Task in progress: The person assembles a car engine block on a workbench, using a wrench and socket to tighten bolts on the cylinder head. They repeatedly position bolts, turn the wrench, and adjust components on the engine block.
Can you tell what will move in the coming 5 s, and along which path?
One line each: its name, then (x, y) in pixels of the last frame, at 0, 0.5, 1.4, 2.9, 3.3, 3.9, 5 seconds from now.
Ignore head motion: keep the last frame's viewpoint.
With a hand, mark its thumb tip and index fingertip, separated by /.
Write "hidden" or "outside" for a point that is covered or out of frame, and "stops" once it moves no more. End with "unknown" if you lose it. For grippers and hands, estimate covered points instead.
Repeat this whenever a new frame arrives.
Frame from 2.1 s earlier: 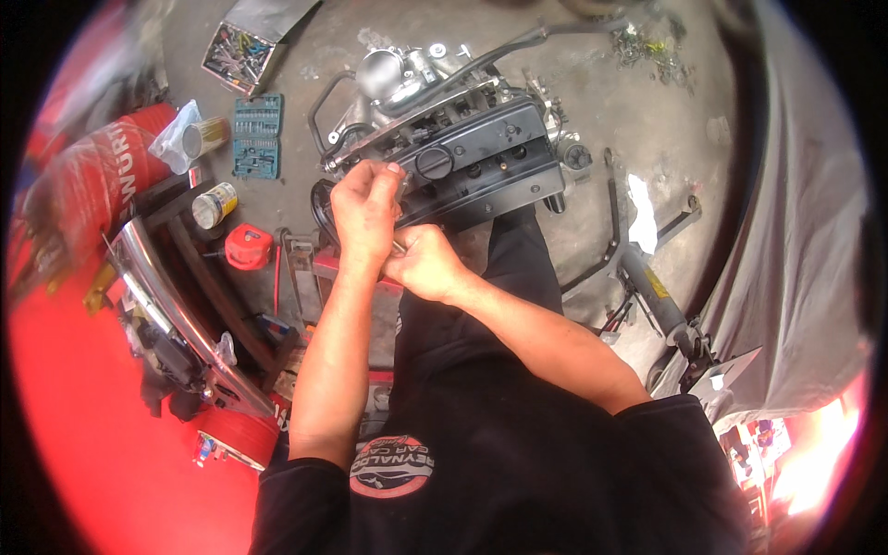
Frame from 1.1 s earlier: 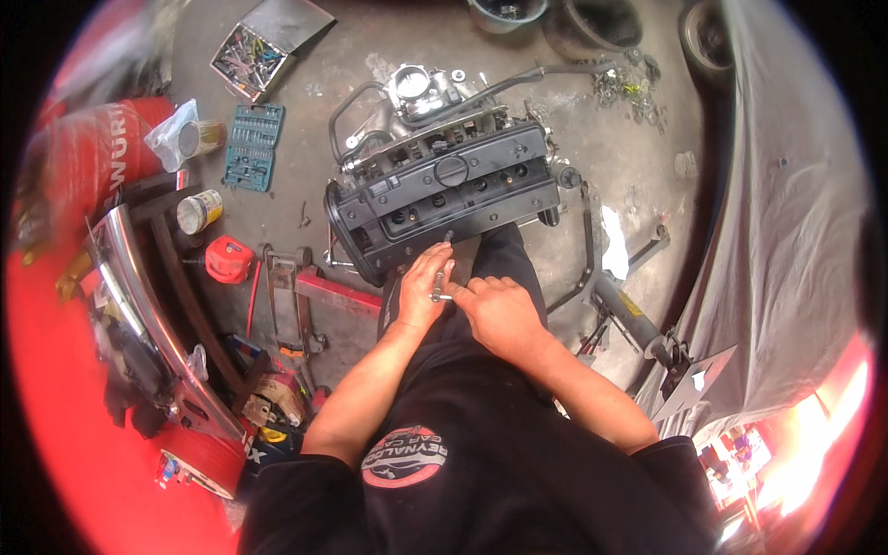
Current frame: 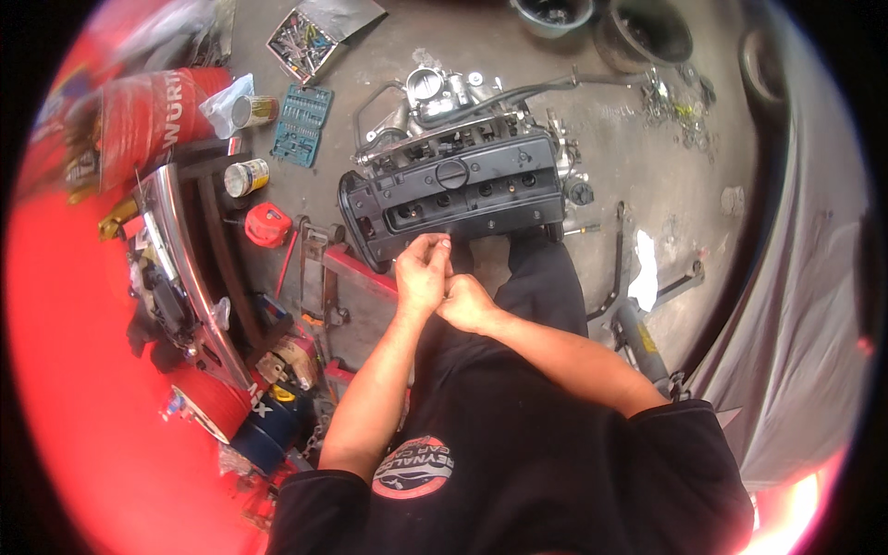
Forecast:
metal socket wrench with extension: (448, 275) (448, 273) (389, 262) (367, 243) (364, 243) (374, 206) (398, 299)
left hand: (445, 243)/(448, 240) (439, 244)/(443, 243) (396, 232)/(392, 225) (365, 185)/(370, 187) (370, 188)/(374, 191) (373, 219)/(379, 199) (402, 287)/(398, 272)
right hand: (437, 304)/(437, 304) (432, 299)/(437, 301) (404, 272)/(412, 265) (352, 258)/(364, 261) (352, 257)/(354, 256) (381, 227)/(387, 219) (414, 297)/(415, 289)

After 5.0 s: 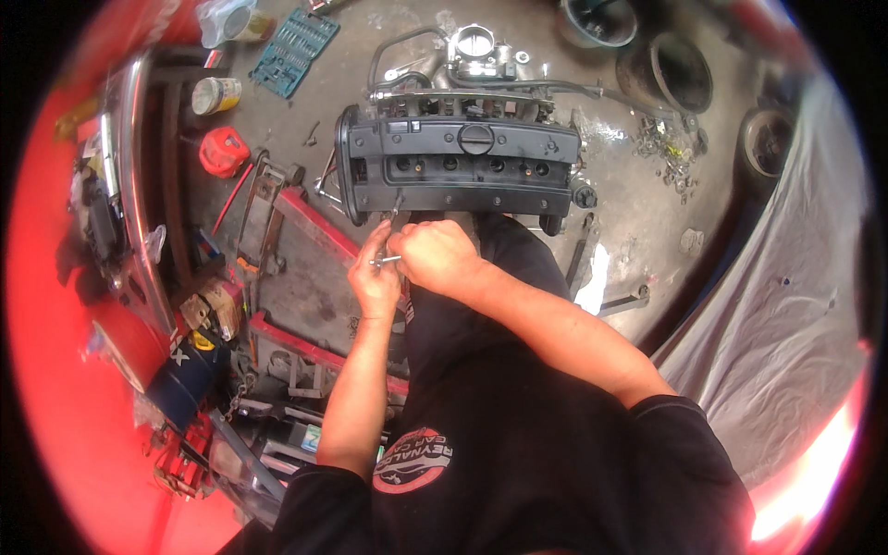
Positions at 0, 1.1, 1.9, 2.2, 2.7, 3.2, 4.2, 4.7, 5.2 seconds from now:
metal socket wrench with extension: (383, 258) (389, 281) (393, 258) (470, 200) (474, 179) (475, 181) (483, 206) (486, 261) (491, 220)
left hand: (389, 245)/(388, 227) (401, 225)/(388, 237) (415, 235)/(425, 216) (486, 181)/(486, 165) (493, 160)/(490, 148) (479, 144)/(480, 126) (499, 147)/(503, 149) (489, 208)/(495, 208) (472, 194)/(482, 195)
right hand: (404, 259)/(405, 251) (367, 282)/(375, 288) (414, 278)/(421, 272) (501, 227)/(505, 228) (512, 197)/(513, 193) (482, 220)/(482, 220) (470, 228)/(470, 227) (481, 278)/(482, 276) (491, 256)/(491, 255)

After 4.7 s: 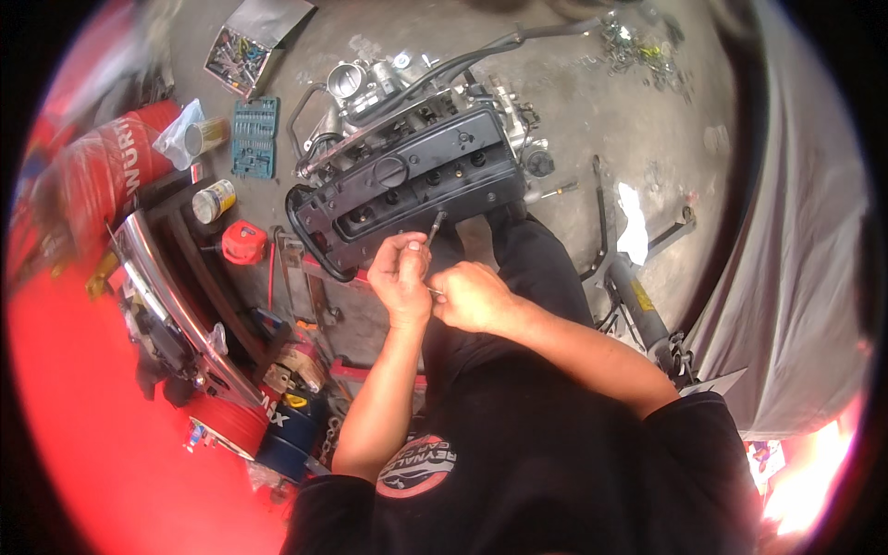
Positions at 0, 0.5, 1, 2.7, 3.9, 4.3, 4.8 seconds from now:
metal socket wrench with extension: (434, 289) (425, 248) (454, 290) (296, 278) (289, 231) (291, 229) (300, 315)
left hand: (411, 243)/(420, 237) (394, 234)/(405, 230) (431, 240)/(437, 241) (301, 259)/(296, 246) (280, 243)/(287, 247) (290, 243)/(289, 256) (281, 285)/(287, 278)
right hand: (440, 304)/(442, 300) (441, 281)/(443, 279) (457, 302)/(462, 301) (309, 284)/(309, 272) (301, 302)/(300, 300) (302, 307)/(296, 302) (317, 326)/(321, 325)

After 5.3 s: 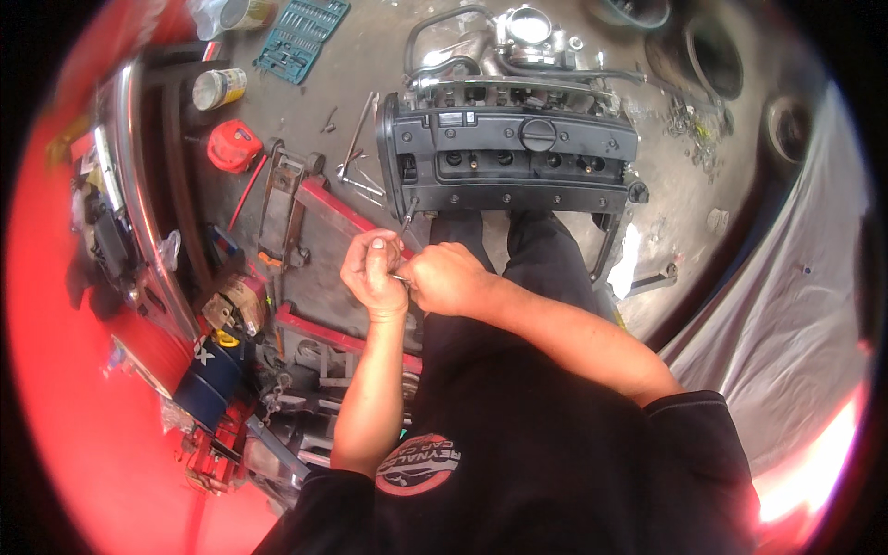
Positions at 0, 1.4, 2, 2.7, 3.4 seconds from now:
metal socket wrench with extension: (400, 277) (398, 221) (411, 278) (392, 262) (587, 210)
left hand: (377, 240)/(389, 236) (359, 219)/(377, 220) (401, 222)/(409, 232) (380, 247)/(391, 227) (599, 180)/(603, 165)
right hand: (418, 291)/(417, 289) (413, 263)/(415, 259) (402, 286)/(399, 284) (427, 274)/(423, 265) (613, 231)/(617, 221)

